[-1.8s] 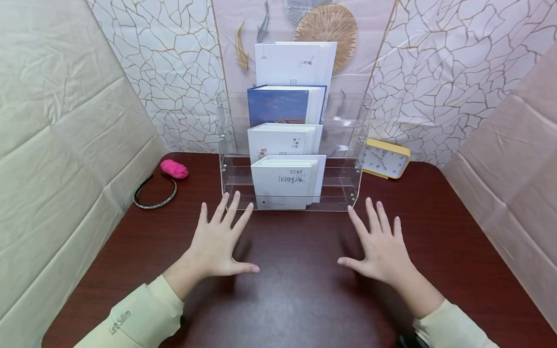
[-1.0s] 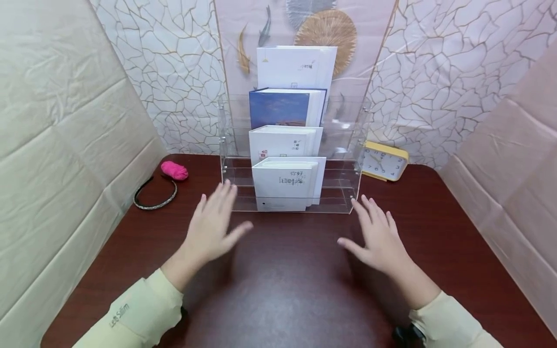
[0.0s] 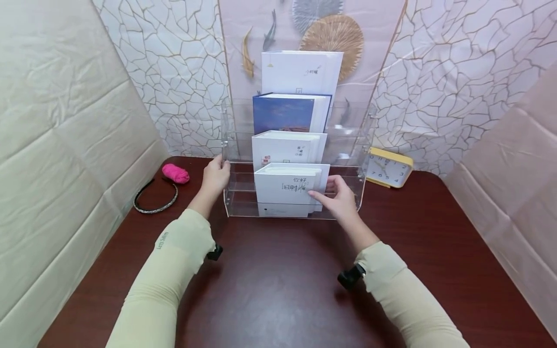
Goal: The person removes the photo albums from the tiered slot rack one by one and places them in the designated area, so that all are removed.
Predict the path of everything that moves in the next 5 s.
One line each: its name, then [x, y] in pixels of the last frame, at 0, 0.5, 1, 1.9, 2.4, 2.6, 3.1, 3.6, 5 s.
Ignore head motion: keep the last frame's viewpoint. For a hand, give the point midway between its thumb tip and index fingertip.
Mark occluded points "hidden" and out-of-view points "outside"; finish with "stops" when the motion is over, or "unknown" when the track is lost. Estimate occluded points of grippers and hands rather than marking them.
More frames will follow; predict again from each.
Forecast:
white photo album with black lettering: [288, 193] [288, 193] [276, 189] [276, 187] [281, 180] [284, 177] [292, 171] [334, 159] hidden
right hand: [322, 187] [317, 188] [303, 180] [303, 176] [310, 169] [312, 167] [323, 161] [366, 147] unknown

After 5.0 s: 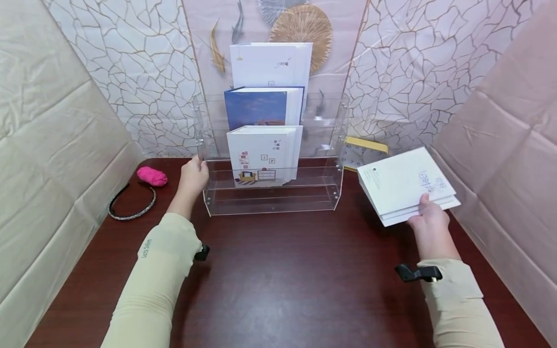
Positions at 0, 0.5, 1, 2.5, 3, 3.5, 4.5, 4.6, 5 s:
white photo album with black lettering: hidden [397, 200] [392, 200] [380, 198] stops
white photo album with yellow armchair drawing: [263, 158] [263, 158] [263, 158] [263, 158] [263, 158] [263, 158] [260, 157] [259, 156] [250, 154]

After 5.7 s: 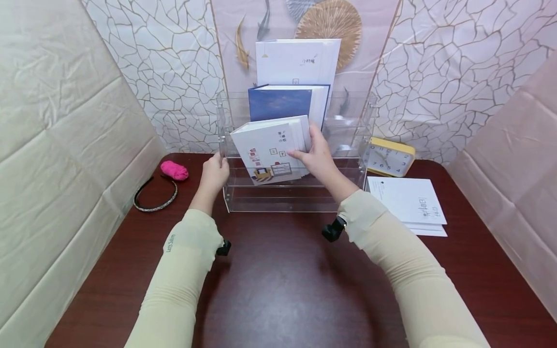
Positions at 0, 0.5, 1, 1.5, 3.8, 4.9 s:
white photo album with yellow armchair drawing: [272, 152] [288, 139] [296, 136] [311, 129] [461, 256] [449, 270]
right hand: [299, 141] [318, 130] [326, 127] [339, 121] [477, 267] [475, 285]

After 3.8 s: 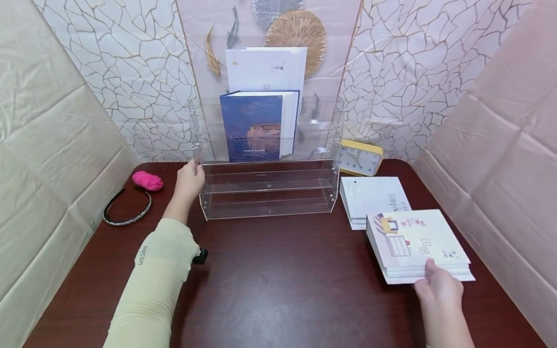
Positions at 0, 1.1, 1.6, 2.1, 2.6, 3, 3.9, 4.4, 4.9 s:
white photo album with yellow armchair drawing: [418, 243] [406, 256] [404, 258] [421, 255] stops
right hand: [439, 254] [439, 271] [434, 265] [451, 284] [457, 252] [451, 192] [335, 106] [305, 108] [292, 116]

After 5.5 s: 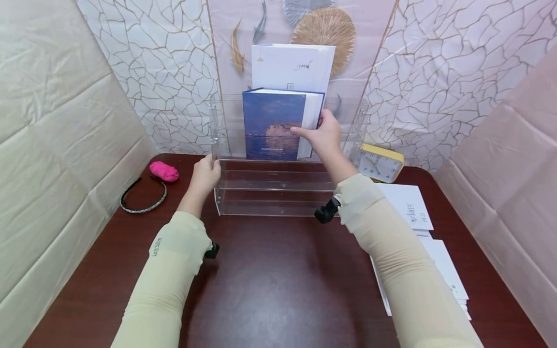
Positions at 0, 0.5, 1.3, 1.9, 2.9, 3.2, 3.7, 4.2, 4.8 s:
blue photo album: [281, 125] [273, 122] [258, 111] [275, 93] [333, 94] [346, 133] [338, 203] [329, 255] [328, 256]
right hand: [308, 124] [303, 112] [286, 97] [306, 82] [366, 87] [378, 127] [369, 194] [351, 239] [351, 242]

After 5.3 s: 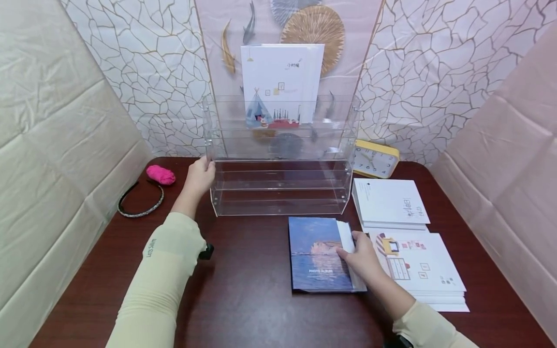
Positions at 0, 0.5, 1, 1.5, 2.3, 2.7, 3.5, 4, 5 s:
white photo album with teepee drawing: [281, 86] [281, 86] [281, 86] [281, 86] [276, 85] [271, 82] [247, 68] [245, 56] [246, 36]
right hand: [351, 240] [352, 233] [345, 144] [339, 62] [310, 79] [304, 75] [284, 62] [285, 49] [300, 21]

